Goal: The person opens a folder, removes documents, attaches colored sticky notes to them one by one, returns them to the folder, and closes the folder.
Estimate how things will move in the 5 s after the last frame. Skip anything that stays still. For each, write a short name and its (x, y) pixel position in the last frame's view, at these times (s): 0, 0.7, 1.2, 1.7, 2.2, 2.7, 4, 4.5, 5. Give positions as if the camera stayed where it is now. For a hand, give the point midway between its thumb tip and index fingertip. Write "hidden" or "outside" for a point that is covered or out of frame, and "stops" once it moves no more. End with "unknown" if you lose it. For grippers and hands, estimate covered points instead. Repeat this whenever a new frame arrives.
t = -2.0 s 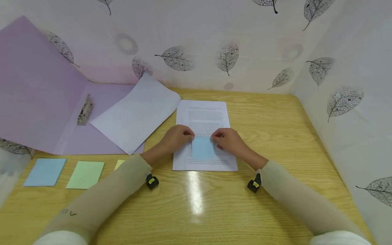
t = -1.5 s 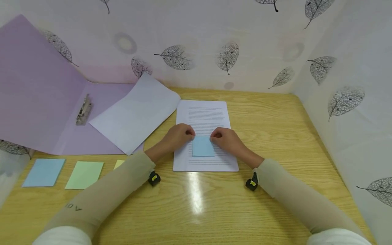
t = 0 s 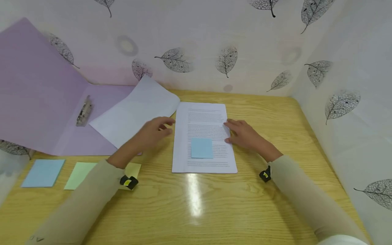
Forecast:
left hand: (173, 125) (102, 114) (100, 117) (103, 111) (126, 111) (163, 120) (221, 146) (175, 121) (179, 123)

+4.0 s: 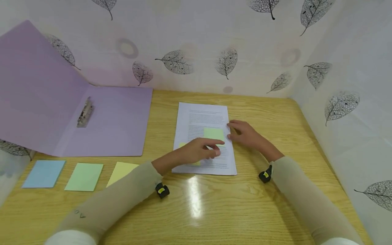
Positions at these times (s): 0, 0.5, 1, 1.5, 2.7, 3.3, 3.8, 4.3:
stack of white printed pages: (204, 135) (204, 135) (204, 137) (205, 137) (202, 132) (204, 132) (210, 131) (215, 131)
left hand: (221, 147) (176, 122) (180, 124) (177, 118) (172, 123) (174, 123) (138, 118) (24, 135)
right hand: (227, 129) (228, 131) (228, 131) (228, 131) (225, 128) (223, 131) (229, 131) (235, 131)

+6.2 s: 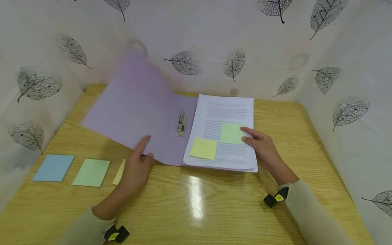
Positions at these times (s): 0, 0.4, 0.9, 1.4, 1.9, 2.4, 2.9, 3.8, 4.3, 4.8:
stack of white printed pages: (223, 132) (229, 133) (227, 138) stops
purple folder with metal clip: (165, 123) (182, 128) (184, 130) (184, 130) (189, 130) (188, 142) stops
left hand: (150, 145) (165, 153) (166, 156) (170, 159) (197, 157) (273, 112) (222, 96) (197, 112) (195, 123) (193, 127)
right hand: (241, 132) (247, 134) (243, 135) (243, 137) (242, 141) stops

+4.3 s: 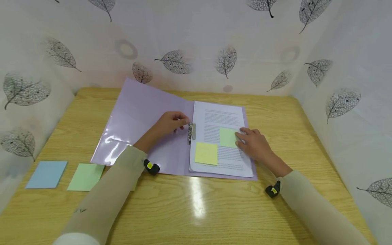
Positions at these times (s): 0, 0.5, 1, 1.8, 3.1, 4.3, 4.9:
purple folder with metal clip: (177, 138) (177, 138) (177, 138) (177, 138) (174, 135) (201, 129) (225, 136)
left hand: (189, 122) (187, 126) (188, 133) (190, 137) (108, 121) (197, 139) (234, 165)

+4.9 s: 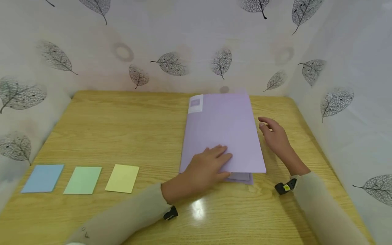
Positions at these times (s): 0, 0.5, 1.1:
left hand: (231, 165) (222, 156) (203, 146)
right hand: (258, 121) (236, 139) (234, 141)

